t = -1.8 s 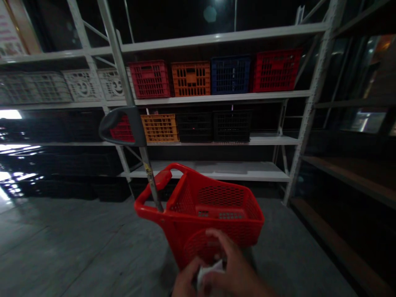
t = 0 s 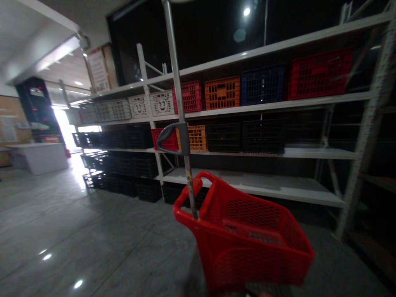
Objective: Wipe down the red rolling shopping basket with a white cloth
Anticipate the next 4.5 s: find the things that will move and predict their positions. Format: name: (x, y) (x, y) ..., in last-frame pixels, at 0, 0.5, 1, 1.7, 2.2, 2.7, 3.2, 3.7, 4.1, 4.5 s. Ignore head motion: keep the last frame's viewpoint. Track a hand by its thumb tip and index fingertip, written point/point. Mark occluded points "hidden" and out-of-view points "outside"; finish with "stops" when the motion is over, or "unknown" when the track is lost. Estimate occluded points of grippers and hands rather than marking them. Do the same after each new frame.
red rolling shopping basket: (243, 235) (243, 235) (243, 235) (243, 235) (243, 235) (243, 235) (243, 235) (243, 235) (243, 235) (235, 230)
white cloth: hidden outside (257, 266) (228, 269) (232, 282) (220, 274) (223, 275) (223, 270) (223, 263) (206, 213)

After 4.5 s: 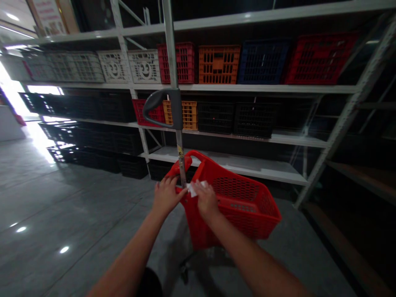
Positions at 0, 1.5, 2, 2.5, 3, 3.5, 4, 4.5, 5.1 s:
red rolling shopping basket: (223, 203) (216, 197) (221, 197) (215, 194) (206, 193) (202, 192) (206, 192) (206, 198) (207, 206)
white cloth: (196, 189) (230, 202) (193, 189) (261, 209) (230, 223) (229, 217) (245, 205) (226, 231) (234, 234)
left hand: (184, 188)/(179, 181) (182, 180)/(177, 182) (185, 180)/(179, 181) (179, 174)/(172, 169) (221, 210)/(205, 201) (209, 210)/(194, 202) (206, 211)/(193, 200) unknown
right hand: (202, 194)/(194, 182) (239, 212)/(230, 200) (197, 195)/(194, 184) (265, 216)/(255, 204) (236, 232)/(229, 218) (233, 227)/(226, 213) (253, 215)/(243, 204) (236, 241)/(227, 228) (236, 241)/(229, 237)

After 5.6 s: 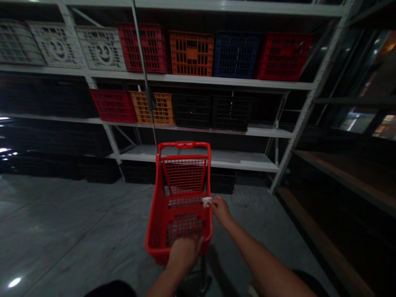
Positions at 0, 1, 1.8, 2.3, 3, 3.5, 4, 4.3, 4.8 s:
red rolling shopping basket: (181, 206) (180, 206) (182, 206) (184, 202) (183, 203) (176, 210) (171, 207) (169, 206) (171, 204)
white cloth: (207, 202) (203, 202) (209, 183) (197, 209) (196, 205) (203, 196) (218, 178) (228, 170) (229, 185)
left hand: (202, 237)/(196, 246) (188, 244)/(182, 252) (174, 249)/(168, 252) (186, 241)/(181, 244) (182, 241)/(176, 246) (158, 253)/(150, 261) unknown
right hand: (209, 204)/(206, 207) (207, 210)/(200, 204) (216, 189)/(208, 183) (202, 218)/(193, 208) (201, 212)/(194, 206) (211, 201)/(204, 198) (222, 184)/(216, 177) (231, 175)/(224, 171) (227, 187)/(225, 185)

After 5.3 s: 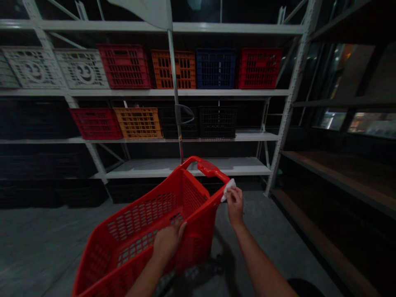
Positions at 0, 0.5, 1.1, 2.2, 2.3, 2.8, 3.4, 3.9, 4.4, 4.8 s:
red rolling shopping basket: (160, 228) (161, 230) (158, 228) (157, 227) (157, 228) (155, 225) (153, 229) (153, 224) (152, 223) (154, 218)
white cloth: (228, 189) (229, 185) (226, 181) (218, 180) (218, 178) (225, 177) (229, 186) (215, 189) (187, 198) (202, 173)
left hand: (184, 223)/(179, 228) (183, 230)/(178, 236) (179, 227)/(175, 235) (180, 224)/(177, 229) (181, 224)/(178, 229) (181, 224)/(177, 228) (179, 226)/(176, 231) (159, 227)/(159, 229) (199, 222)/(189, 216) (196, 222)/(187, 220)
right hand: (229, 193)/(227, 191) (229, 181)/(230, 185) (222, 180)/(225, 181) (221, 190)/(221, 188) (221, 186)/(221, 185) (224, 174)/(225, 178) (227, 187)/(225, 185) (217, 191)/(219, 194) (192, 205)/(183, 202) (206, 170)/(203, 169)

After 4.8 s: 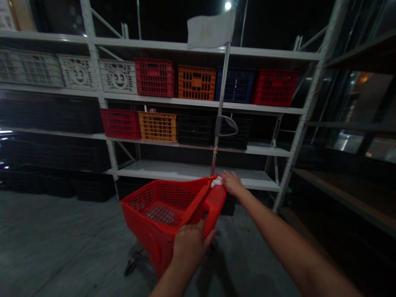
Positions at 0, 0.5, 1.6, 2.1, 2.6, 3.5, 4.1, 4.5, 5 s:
red rolling shopping basket: (173, 219) (169, 220) (177, 217) (180, 212) (180, 213) (182, 215) (179, 212) (179, 217) (180, 219)
white cloth: (217, 181) (214, 188) (220, 191) (212, 197) (215, 204) (236, 198) (224, 213) (204, 179) (199, 196)
left hand: (214, 230)/(203, 226) (214, 233)/(205, 225) (198, 240)/(192, 227) (166, 242)/(165, 226) (183, 212)/(171, 207) (174, 210)/(167, 205) (158, 211)/(156, 204) (198, 225)/(194, 211) (202, 235)/(197, 234)
right hand: (221, 178)/(217, 177) (209, 184)/(210, 187) (223, 198)/(216, 192) (210, 197)/(211, 200) (219, 205)/(213, 202) (235, 208)/(231, 197) (226, 212)/(217, 210) (210, 183)/(206, 177) (196, 191)/(197, 188)

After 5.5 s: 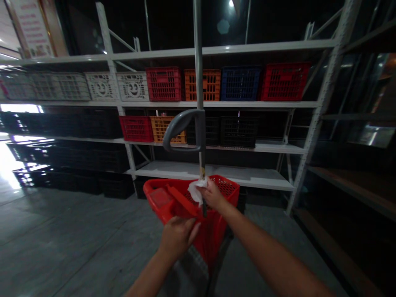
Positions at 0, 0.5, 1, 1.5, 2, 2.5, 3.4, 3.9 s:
red rolling shopping basket: (196, 211) (207, 212) (207, 215) (205, 219) (206, 219) (208, 220) (208, 221) (210, 218)
white cloth: (197, 190) (199, 215) (186, 193) (178, 198) (180, 189) (181, 182) (203, 220) (187, 222)
left hand: (197, 225)/(195, 224) (189, 221)/(189, 216) (186, 222)/(175, 228) (175, 228)/(165, 234) (175, 231)/(163, 236) (174, 230)/(161, 237) (174, 215)/(163, 222) (175, 212)/(164, 218)
right hand: (196, 189)/(197, 187) (202, 218)/(195, 215) (186, 199)/(180, 192) (179, 199)/(176, 199) unknown

